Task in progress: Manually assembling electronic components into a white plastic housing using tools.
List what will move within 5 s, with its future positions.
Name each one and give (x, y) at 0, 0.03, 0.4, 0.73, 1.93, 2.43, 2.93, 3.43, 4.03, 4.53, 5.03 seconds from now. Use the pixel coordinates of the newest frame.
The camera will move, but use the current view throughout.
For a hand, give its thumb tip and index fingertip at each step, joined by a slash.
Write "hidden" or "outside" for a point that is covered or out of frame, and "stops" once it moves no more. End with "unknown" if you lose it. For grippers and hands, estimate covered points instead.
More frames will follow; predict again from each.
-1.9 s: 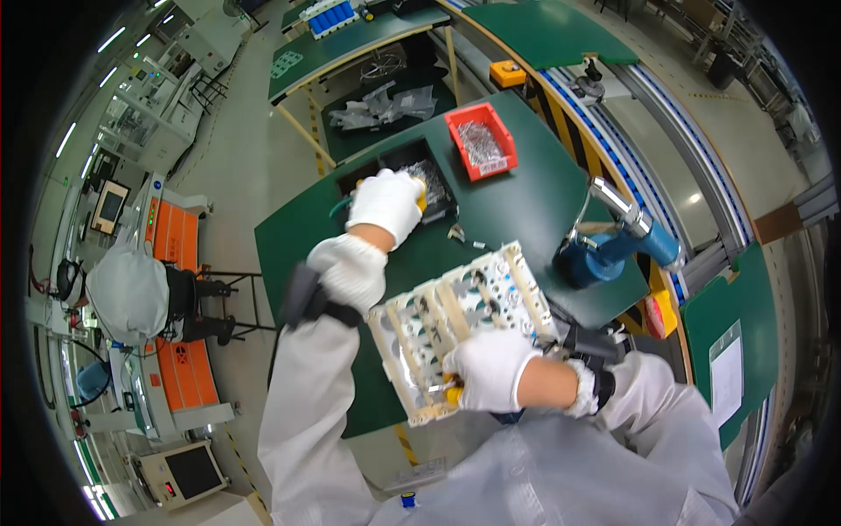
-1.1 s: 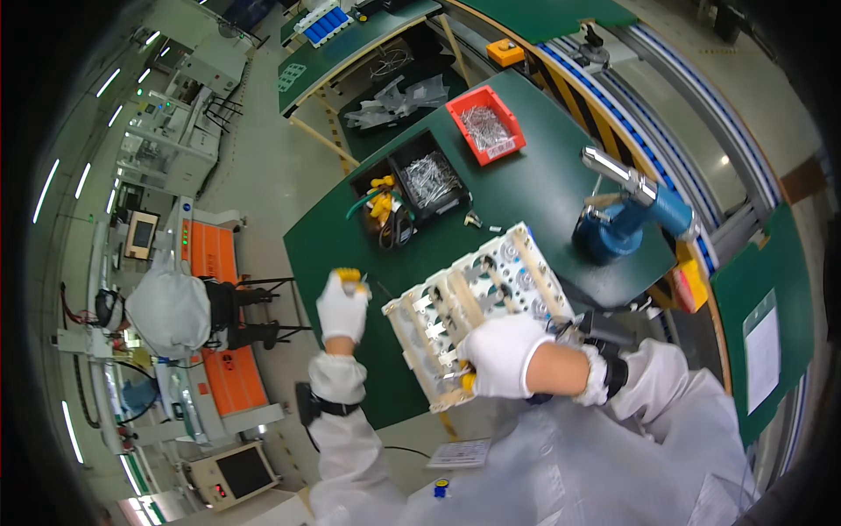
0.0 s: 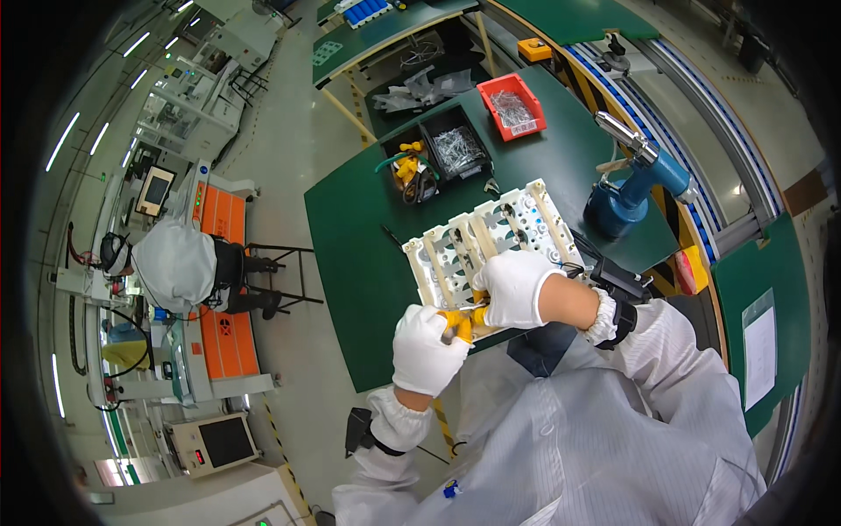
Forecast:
blue pneumatic rivet gun: (637, 187) (637, 187) (637, 187) (640, 164) (541, 279) (532, 287) (521, 260) (477, 287) (454, 299) (578, 122) (562, 108)
black wire harness with terminals and connectors: (470, 306) (472, 306) (532, 289) stops
left hand: (455, 328)/(445, 324) (457, 328)/(447, 325) (483, 346)/(464, 333) (490, 337)/(473, 323) (489, 324)/(483, 323) (488, 326)/(484, 323) (537, 370)/(532, 369) (521, 347)/(516, 337) (526, 340)/(520, 320) (476, 319)/(473, 320) (468, 327)/(463, 323)
right hand: (490, 312)/(496, 301) (490, 311)/(496, 300) (585, 229)/(592, 221) (644, 156)/(647, 153) (538, 303)/(524, 287) (531, 312)/(526, 293) (536, 295)/(526, 280) (496, 311)/(504, 296) (489, 315)/(493, 298) (554, 103)/(555, 112) (536, 94)/(541, 100)

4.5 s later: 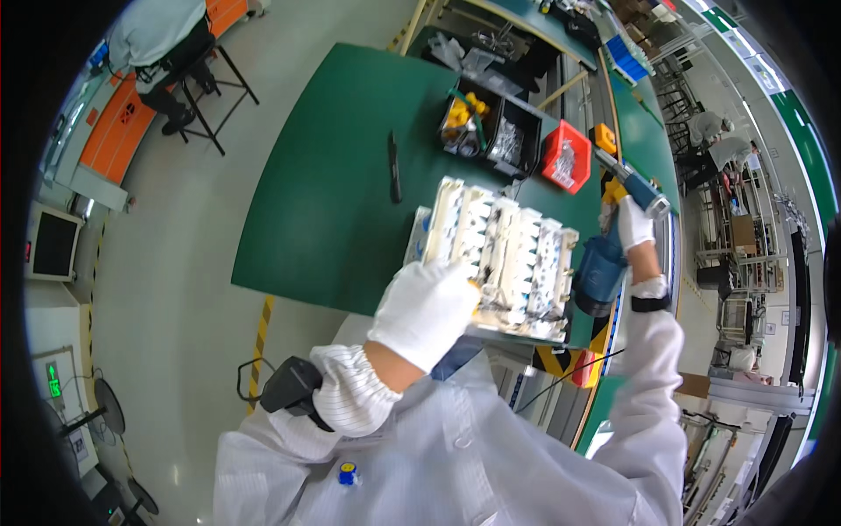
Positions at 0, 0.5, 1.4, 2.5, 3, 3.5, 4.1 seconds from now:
blue pneumatic rivet gun: (620, 226) (597, 197) (624, 269) (627, 293) stops
black wire harness with terminals and connectors: (523, 320) (523, 320) (523, 320) (506, 306) (484, 289) (483, 287) (485, 299)
left hand: (463, 304)/(458, 302) (446, 305)/(441, 297) (433, 298)/(437, 287) (464, 296)/(447, 282) (454, 276)/(442, 263) (461, 269)/(443, 261) (455, 286)/(438, 274)
right hand: (615, 199)/(608, 203) (589, 171)/(584, 177) (627, 253)/(623, 236) (525, 317)/(525, 301) (502, 291)/(499, 275) (495, 289)/(498, 281) (496, 299)/(488, 283)

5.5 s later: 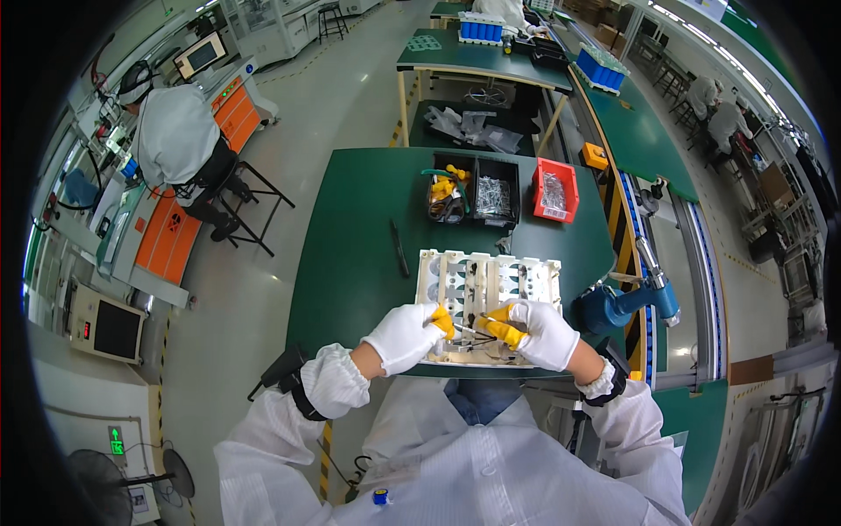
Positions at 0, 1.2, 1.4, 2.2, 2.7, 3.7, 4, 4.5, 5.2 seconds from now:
black wire harness with terminals and connectors: (478, 335) (472, 330) (476, 332) (489, 335) (477, 334) (475, 337) (469, 337) (457, 347) (447, 348)
left hand: (438, 325)/(442, 329) (443, 314)/(450, 312) (441, 309)/(417, 288) (451, 322)/(418, 281) (443, 319)/(418, 287) (445, 319)/(420, 285) (445, 320)/(423, 281) (491, 201)/(489, 199) (483, 190)/(485, 178)
right hand: (492, 332)/(486, 322) (485, 325)/(480, 316) (492, 327)/(480, 316) (493, 320)/(480, 314) (484, 330)/(480, 314) (470, 335)/(468, 321) (468, 336)/(469, 325) (459, 342)/(465, 339) (457, 343)/(461, 337)

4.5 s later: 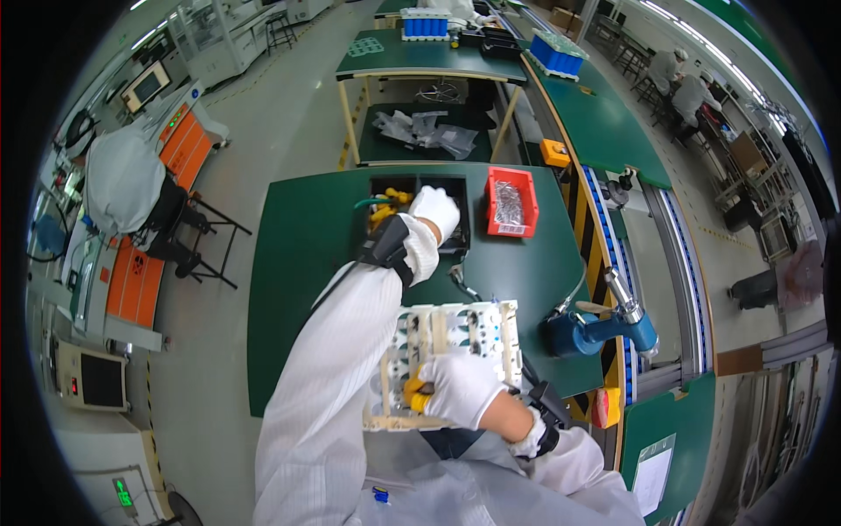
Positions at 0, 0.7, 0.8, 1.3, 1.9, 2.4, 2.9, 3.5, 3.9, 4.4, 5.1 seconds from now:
blue pneumatic rivet gun: (605, 327) (605, 327) (605, 327) (605, 327) (605, 327) (605, 327) (605, 327) (605, 327) (605, 327) (602, 308) (507, 396)
black wire harness with terminals and connectors: (414, 398) (403, 400) (407, 400) (408, 389) (406, 388) (404, 386) (405, 388) (402, 385) (421, 393) (470, 385) (470, 385)
left hand: (442, 220)/(441, 217) (429, 214)/(430, 198) (433, 234)/(431, 219) (341, 386)/(340, 373) (378, 383)/(375, 371) (386, 383)/(380, 368) (376, 390)/(369, 377) (375, 395)/(378, 384) (389, 400)/(382, 397) (429, 422)/(399, 398) (431, 419)/(415, 407)
right hand: (414, 397)/(421, 390) (412, 397)/(417, 388) (416, 397)/(420, 385) (419, 393)/(419, 383) (417, 392)/(419, 382) (420, 390)/(420, 379) (419, 393)/(419, 382) (415, 392)/(419, 379) (439, 399)/(439, 386) (613, 284)/(596, 271) (468, 410)/(474, 394)

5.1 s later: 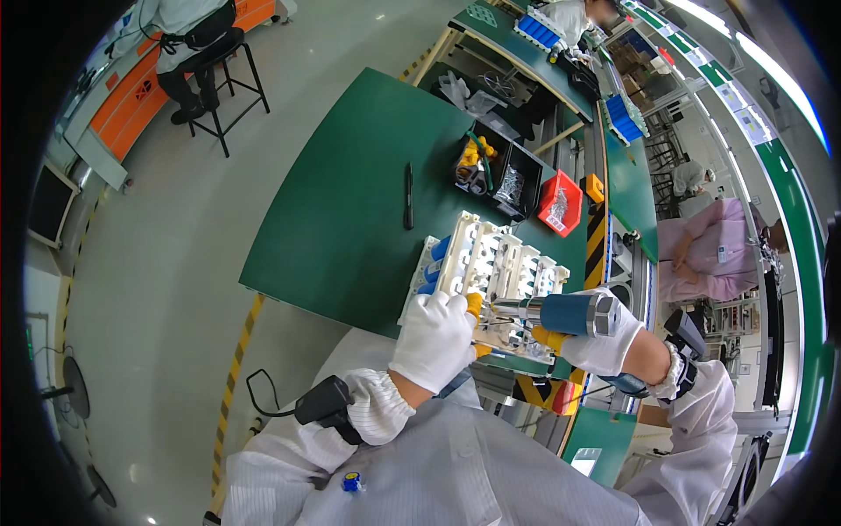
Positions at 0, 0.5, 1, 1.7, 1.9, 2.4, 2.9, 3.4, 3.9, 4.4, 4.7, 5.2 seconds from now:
blue pneumatic rivet gun: (585, 329) (577, 328) (582, 325) (569, 317) (568, 317) (557, 312) (591, 292) (583, 242) (581, 232) (592, 255) (614, 323) (594, 288)
left hand: (470, 346)/(460, 329) (473, 338)/(465, 326) (473, 332)/(466, 328) (467, 345)/(456, 327) (462, 350)/(450, 327) (475, 350)/(455, 312) (458, 282)/(458, 272) (466, 297)/(460, 294) (451, 301)/(454, 291) (455, 311)/(467, 307) (451, 309)/(462, 303) (454, 322)/(467, 313)
right hand: (546, 335)/(542, 326) (543, 341)/(541, 329) (562, 342)/(546, 328) (545, 343)/(545, 330) (542, 346)/(539, 327) (523, 330)/(511, 311) (551, 290)/(545, 278) (574, 220)/(573, 221) (571, 216)/(568, 217) (583, 227)/(582, 225) (601, 291)/(598, 283) (581, 266)/(578, 262)

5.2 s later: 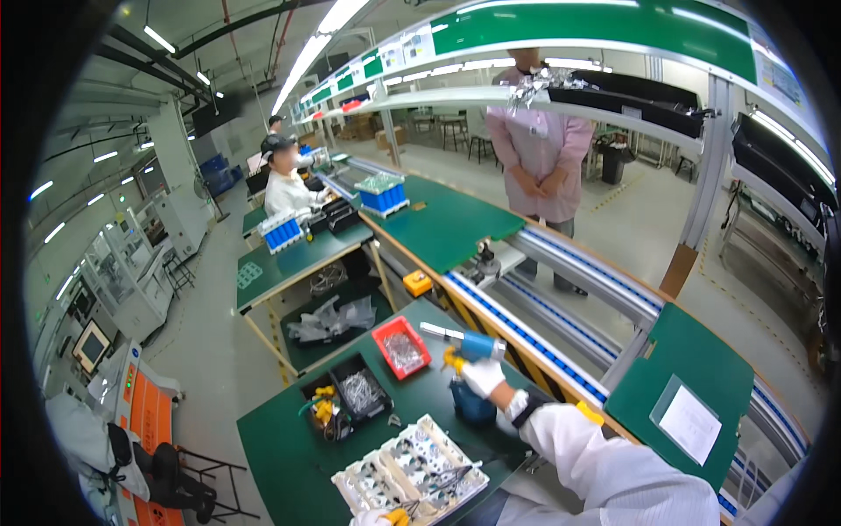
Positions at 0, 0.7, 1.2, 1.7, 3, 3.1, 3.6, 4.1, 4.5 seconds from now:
blue pneumatic rivet gun: (473, 364) (431, 351) (436, 349) (440, 343) (435, 354) stops
black wire harness with metal terminals: hidden hidden hidden hidden hidden hidden (631, 90) (668, 45) (668, 48)
left hand: outside/(397, 516) (398, 525)/(402, 515) (392, 523)/(389, 516) (391, 517)/(391, 510) (332, 524)/(325, 525) (337, 513)/(331, 513) (331, 509)/(325, 510) (330, 503)/(324, 502) (328, 502)/(321, 501)
right hand: (451, 363)/(449, 360) (415, 347)/(411, 342) (412, 345)/(411, 340) (420, 339)/(425, 336) (604, 97)/(605, 90) (647, 83)/(651, 77) (641, 87)/(646, 91) (691, 60)/(690, 61) (713, 72)/(711, 69)

